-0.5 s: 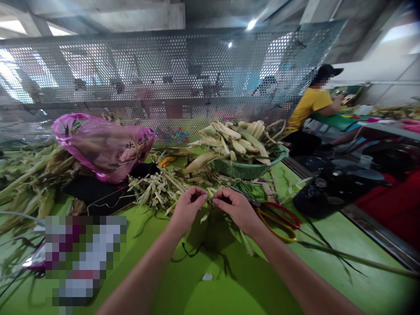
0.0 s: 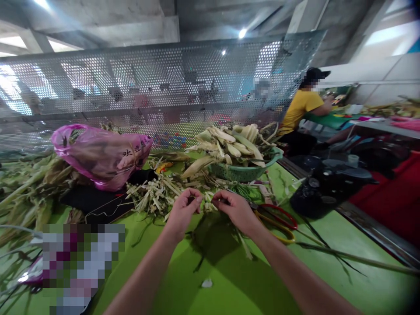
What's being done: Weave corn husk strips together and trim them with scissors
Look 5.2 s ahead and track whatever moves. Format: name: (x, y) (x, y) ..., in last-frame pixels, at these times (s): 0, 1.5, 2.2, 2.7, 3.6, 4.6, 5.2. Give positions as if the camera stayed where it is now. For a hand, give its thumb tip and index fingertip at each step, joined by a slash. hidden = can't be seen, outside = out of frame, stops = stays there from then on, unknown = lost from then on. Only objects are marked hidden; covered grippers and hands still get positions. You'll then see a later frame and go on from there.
left hand: (203, 197)/(201, 199) (213, 206)/(210, 205) (209, 200)/(208, 198) (208, 200)/(207, 200) (207, 203)/(205, 203) (203, 199)/(200, 198) (200, 199)/(198, 199)
right hand: (213, 202)/(212, 203) (212, 200)/(215, 201) (212, 201)/(214, 195) (211, 201)/(215, 199) (213, 204)/(206, 201) (280, 228)/(264, 207) (268, 228)/(267, 205)

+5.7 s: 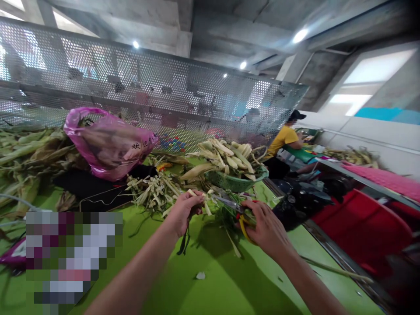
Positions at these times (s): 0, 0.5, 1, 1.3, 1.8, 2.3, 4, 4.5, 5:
small woven corn husk piece: (205, 198) (204, 198) (203, 198) (204, 197) (206, 198) (206, 197) (209, 198) (201, 196) (192, 193)
scissors with red and yellow handles: (241, 211) (240, 211) (238, 212) (236, 212) (233, 211) (231, 211) hidden hidden hidden
right hand: (240, 222)/(242, 205) (240, 219)/(243, 202) (237, 220)/(241, 203) (237, 220)/(240, 204) (234, 219)/(237, 203) (233, 220)/(234, 205) (214, 196)/(211, 198) unknown

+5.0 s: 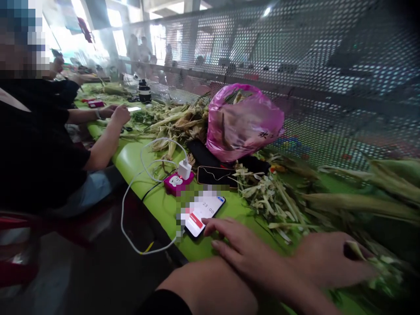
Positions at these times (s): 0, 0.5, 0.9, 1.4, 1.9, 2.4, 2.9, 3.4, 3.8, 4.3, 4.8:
small woven corn husk piece: (400, 256) (379, 240) outside outside outside outside (362, 305) (384, 297) (356, 294) (400, 274) outside
right hand: (216, 240)/(206, 236) (393, 244)/(381, 231) outside/(414, 270) outside outside outside/(419, 282) outside outside/(406, 310) outside outside outside

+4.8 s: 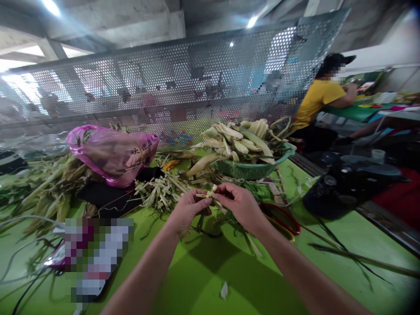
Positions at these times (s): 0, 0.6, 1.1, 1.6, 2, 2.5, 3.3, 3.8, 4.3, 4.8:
small woven corn husk piece: (211, 195) (215, 199) (216, 197) (212, 195) (211, 198) (212, 202) (216, 230) (214, 235) (212, 236) (201, 193)
scissors with red and yellow handles: (272, 215) (272, 215) (272, 215) (272, 215) (259, 214) (277, 209) (272, 239) (271, 244) (270, 231) (270, 220)
left hand: (213, 200)/(208, 196) (216, 201)/(214, 200) (215, 199)/(214, 198) (211, 197)/(211, 197) (208, 201)/(210, 199) (207, 206)/(209, 202) (207, 231)/(214, 226) (207, 234)/(213, 230) (206, 238)/(213, 233) (198, 196)/(199, 189)
right hand: (214, 194)/(214, 195) (214, 193)/(218, 199) (218, 188)/(222, 196) (221, 187)/(218, 185) (263, 204)/(260, 202) (278, 215)/(269, 196) (280, 261)/(261, 227) (279, 265)/(260, 234) unknown

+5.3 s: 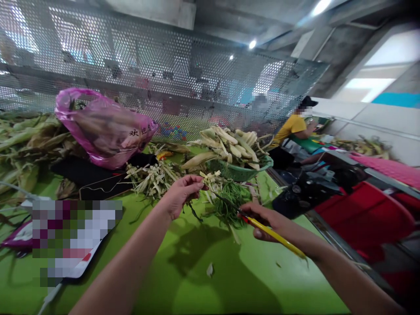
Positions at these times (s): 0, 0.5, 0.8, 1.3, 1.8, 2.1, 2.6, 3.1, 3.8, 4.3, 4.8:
scissors with red and yellow handles: (245, 218) (245, 216) (245, 216) (246, 216) (247, 218) (244, 212) (274, 216) (274, 216) (254, 204) (239, 205) (235, 205)
left hand: (206, 185)/(202, 182) (206, 185)/(203, 182) (206, 185)/(203, 182) (206, 186)/(204, 183) (205, 183)/(201, 182) (204, 183)/(200, 180) (213, 189)/(208, 185) (214, 187)/(212, 185) (213, 185)/(209, 186) stops
right hand: (250, 231)/(237, 213) (246, 230)/(236, 214) (245, 230)/(237, 215) (246, 231)/(238, 217) (246, 228)/(241, 214) (251, 212)/(244, 200) (217, 183)/(216, 186) (229, 191)/(225, 192) (254, 209)/(246, 196) (235, 217)/(231, 198) (233, 217)/(227, 200)

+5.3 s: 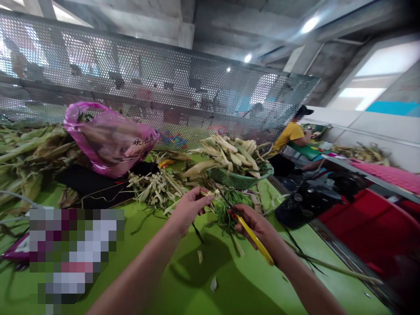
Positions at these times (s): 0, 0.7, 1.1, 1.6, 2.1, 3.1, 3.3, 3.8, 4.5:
small woven corn husk piece: (215, 195) (212, 194) (211, 193) (211, 193) (210, 194) (212, 196) (217, 197) (218, 204) (205, 196)
scissors with red and yellow handles: (236, 215) (234, 214) (232, 214) (231, 213) (231, 214) (243, 217) (249, 218) (265, 220) (265, 220)
left hand: (215, 196)/(211, 197) (213, 194)/(209, 196) (212, 193)/(209, 196) (212, 194)/(208, 196) (212, 194)/(208, 196) (210, 198)/(211, 192) (215, 200)/(213, 194) (221, 210)/(219, 210) (211, 196)/(207, 197)
right hand: (233, 224)/(230, 213) (232, 227)/(230, 210) (232, 226)/(228, 206) (232, 226)/(228, 205) (230, 224)/(227, 209) (239, 203)/(234, 199) (222, 194)/(219, 197) (221, 198)/(221, 204) (216, 208)/(215, 212)

